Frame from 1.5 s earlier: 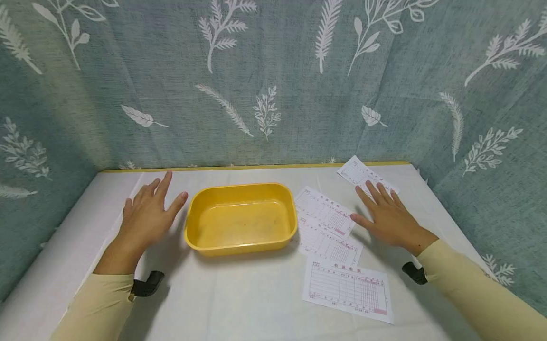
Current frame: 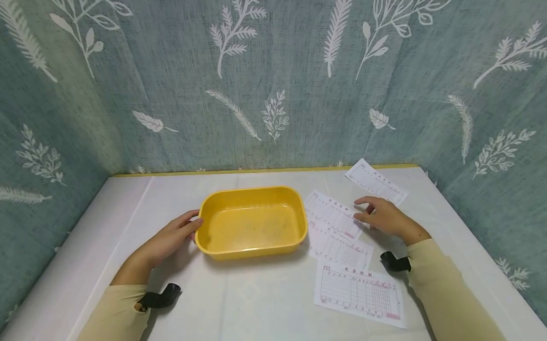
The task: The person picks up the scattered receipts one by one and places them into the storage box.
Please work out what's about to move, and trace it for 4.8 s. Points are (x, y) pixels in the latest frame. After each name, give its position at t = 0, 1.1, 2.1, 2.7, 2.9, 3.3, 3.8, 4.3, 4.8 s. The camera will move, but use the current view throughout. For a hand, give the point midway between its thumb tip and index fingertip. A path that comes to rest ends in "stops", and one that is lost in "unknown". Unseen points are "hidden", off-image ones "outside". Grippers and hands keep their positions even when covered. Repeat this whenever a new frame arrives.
right hand: (346, 210) (352, 221) stops

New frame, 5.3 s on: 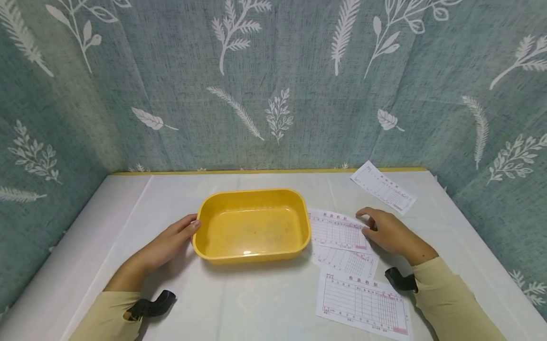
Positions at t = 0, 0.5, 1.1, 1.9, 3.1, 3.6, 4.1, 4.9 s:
white receipt with red print: (338, 230) (339, 231) (339, 230) (339, 229) (340, 224) (342, 220) (345, 206) (348, 200)
right hand: (350, 222) (351, 223) (353, 225) (354, 221) (359, 208) (362, 205) (368, 196) (376, 191)

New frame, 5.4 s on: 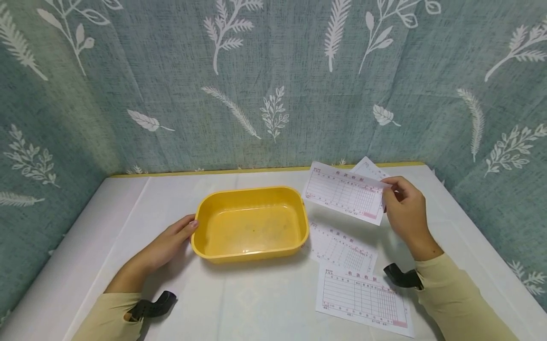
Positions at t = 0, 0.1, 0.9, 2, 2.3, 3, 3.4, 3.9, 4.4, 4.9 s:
white receipt with red print: (345, 193) (344, 192) (329, 199) (299, 214) (294, 217) (280, 223) (272, 221) (265, 220) (257, 224) (254, 225)
right hand: (375, 183) (374, 183) (358, 190) (328, 208) (323, 212) (308, 215) (299, 211) (289, 210) (279, 211) (274, 210)

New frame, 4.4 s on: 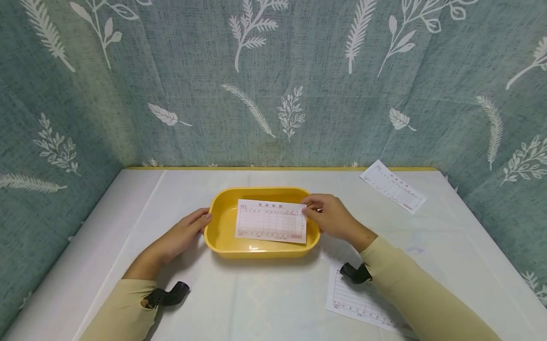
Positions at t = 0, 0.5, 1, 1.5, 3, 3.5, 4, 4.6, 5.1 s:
white receipt with red print: (271, 221) (267, 222) (265, 226) (263, 226) (260, 230) stops
right hand: (293, 209) (288, 209) (287, 210) (287, 214) (285, 219) (286, 220) (285, 221) (286, 219) (284, 214)

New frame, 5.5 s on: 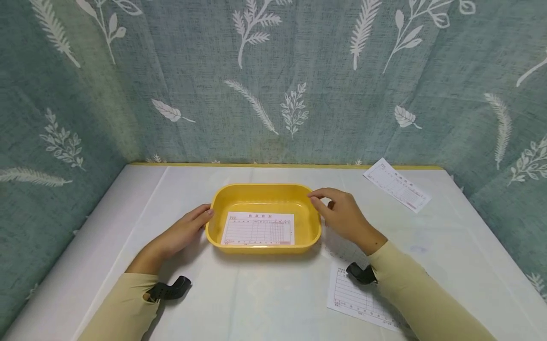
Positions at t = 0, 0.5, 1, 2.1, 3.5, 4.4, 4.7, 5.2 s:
white receipt with red print: (344, 248) (344, 248) (344, 248) (344, 248) (344, 248) (344, 248) (344, 248) (372, 238)
right hand: (301, 199) (332, 209) (340, 224) (346, 236) (344, 237) (349, 237) stops

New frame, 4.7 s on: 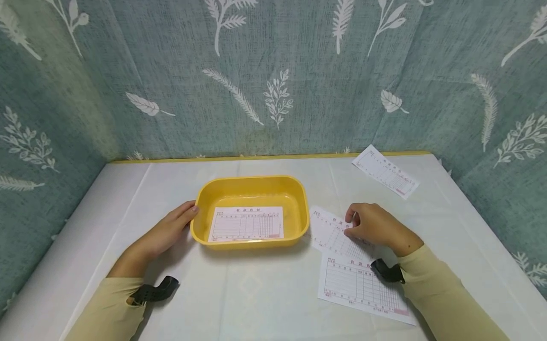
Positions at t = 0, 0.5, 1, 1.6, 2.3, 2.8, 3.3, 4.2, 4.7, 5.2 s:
white receipt with red print: (342, 237) (342, 236) (341, 236) (337, 237) (342, 235) (343, 224) (344, 218) (349, 213) (351, 212) (353, 208)
right hand: (338, 228) (339, 228) (338, 228) (335, 228) (338, 219) (342, 209) (345, 201) (351, 192) (356, 189) (359, 185)

